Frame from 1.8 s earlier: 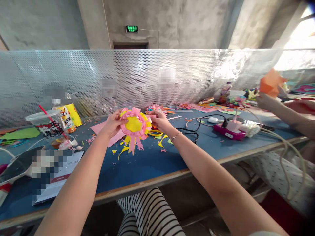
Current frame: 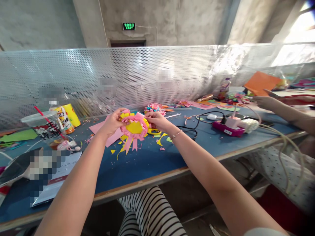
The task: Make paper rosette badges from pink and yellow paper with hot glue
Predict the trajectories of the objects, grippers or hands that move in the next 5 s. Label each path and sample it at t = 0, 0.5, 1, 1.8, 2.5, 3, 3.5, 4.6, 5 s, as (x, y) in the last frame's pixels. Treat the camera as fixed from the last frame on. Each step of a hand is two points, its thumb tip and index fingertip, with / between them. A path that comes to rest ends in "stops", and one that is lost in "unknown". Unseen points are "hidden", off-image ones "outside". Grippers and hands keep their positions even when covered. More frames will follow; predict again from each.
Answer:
pink and yellow paper rosette: (134, 128) (133, 128) (132, 128) (132, 123) (131, 114) (129, 115) (137, 116) (135, 127) (136, 128)
left hand: (131, 124)/(128, 111) (130, 123)/(128, 111) (130, 122)/(129, 111) (130, 118)/(127, 107) (130, 122)/(132, 122) (128, 120)/(132, 120) (127, 118)/(128, 116) (126, 112)/(127, 116) (127, 115)/(128, 116)
right hand: (144, 120)/(144, 120) (146, 124)/(142, 125) (148, 125)/(142, 124) (146, 119)/(142, 113) (147, 120)/(137, 117) (144, 122)/(135, 119) (146, 117)/(145, 102) (142, 123)/(144, 121) (145, 125)/(144, 122)

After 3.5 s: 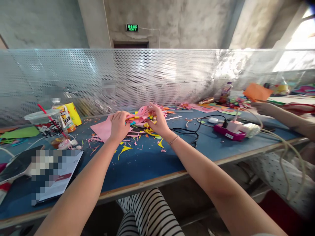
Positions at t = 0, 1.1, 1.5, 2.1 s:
pink and yellow paper rosette: (140, 117) (137, 128) stops
left hand: (129, 119)/(130, 117) (129, 113)/(129, 117) (130, 116)/(130, 117) (135, 120)/(130, 115)
right hand: (148, 119)/(148, 103) (144, 125)/(146, 122) (147, 126)/(146, 124) (146, 126)/(144, 123)

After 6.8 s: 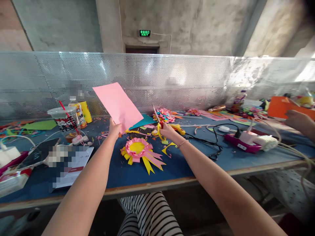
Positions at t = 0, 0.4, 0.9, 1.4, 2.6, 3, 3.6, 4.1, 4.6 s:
pink paper sheet: (118, 107) (117, 101) (120, 98) stops
left hand: (122, 124)/(118, 116) (123, 121)/(117, 112) (125, 121)/(119, 111) stops
right hand: (155, 126)/(159, 126) (153, 126)/(157, 128) (151, 128)/(154, 129) (151, 127)/(154, 129) (151, 126)/(154, 129) (151, 126)/(154, 129) stops

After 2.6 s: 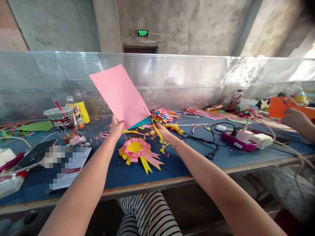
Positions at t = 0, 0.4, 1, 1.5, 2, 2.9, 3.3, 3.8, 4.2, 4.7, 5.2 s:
pink paper sheet: (120, 96) (120, 97) (120, 97) (120, 96) (119, 97) (119, 94) (123, 96) (124, 96) (124, 95) (130, 96) (129, 98)
left hand: (125, 121)/(119, 110) (125, 121)/(119, 110) (125, 121)/(119, 110) (125, 120)/(119, 110) (124, 120)/(118, 110) (128, 120)/(118, 109) (128, 121)/(120, 110) (129, 121)/(120, 110) (129, 120)/(120, 110) (132, 122)/(124, 111) (132, 122)/(124, 111)

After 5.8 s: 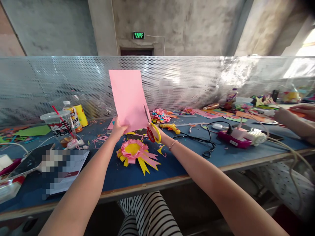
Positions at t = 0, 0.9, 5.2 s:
pink paper sheet: (129, 100) (130, 102) (145, 116)
yellow and red handled scissors: (151, 127) (152, 127) (160, 123)
left hand: (130, 125)/(123, 114) (129, 126)/(123, 115) (137, 136)/(136, 124)
right hand: (147, 122)/(149, 131) (150, 120)/(152, 132) (156, 115)/(149, 122)

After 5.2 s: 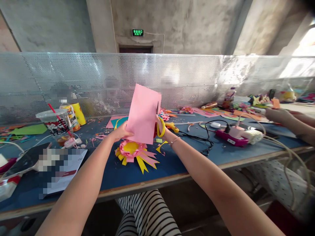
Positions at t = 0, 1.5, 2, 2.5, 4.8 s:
pink paper sheet: (144, 115) (146, 120) (144, 120) (145, 123) (111, 125)
yellow and red handled scissors: (159, 121) (164, 120) (163, 119) (166, 118) (147, 139)
left hand: (136, 135)/(135, 122) (134, 138)/(137, 124) (133, 137)/(136, 125) (131, 139)/(135, 127) (115, 126)/(110, 118)
right hand: (155, 114)/(148, 120) (161, 110)/(152, 118) (159, 111)/(157, 121) (163, 109)/(155, 117) (143, 134)/(149, 136)

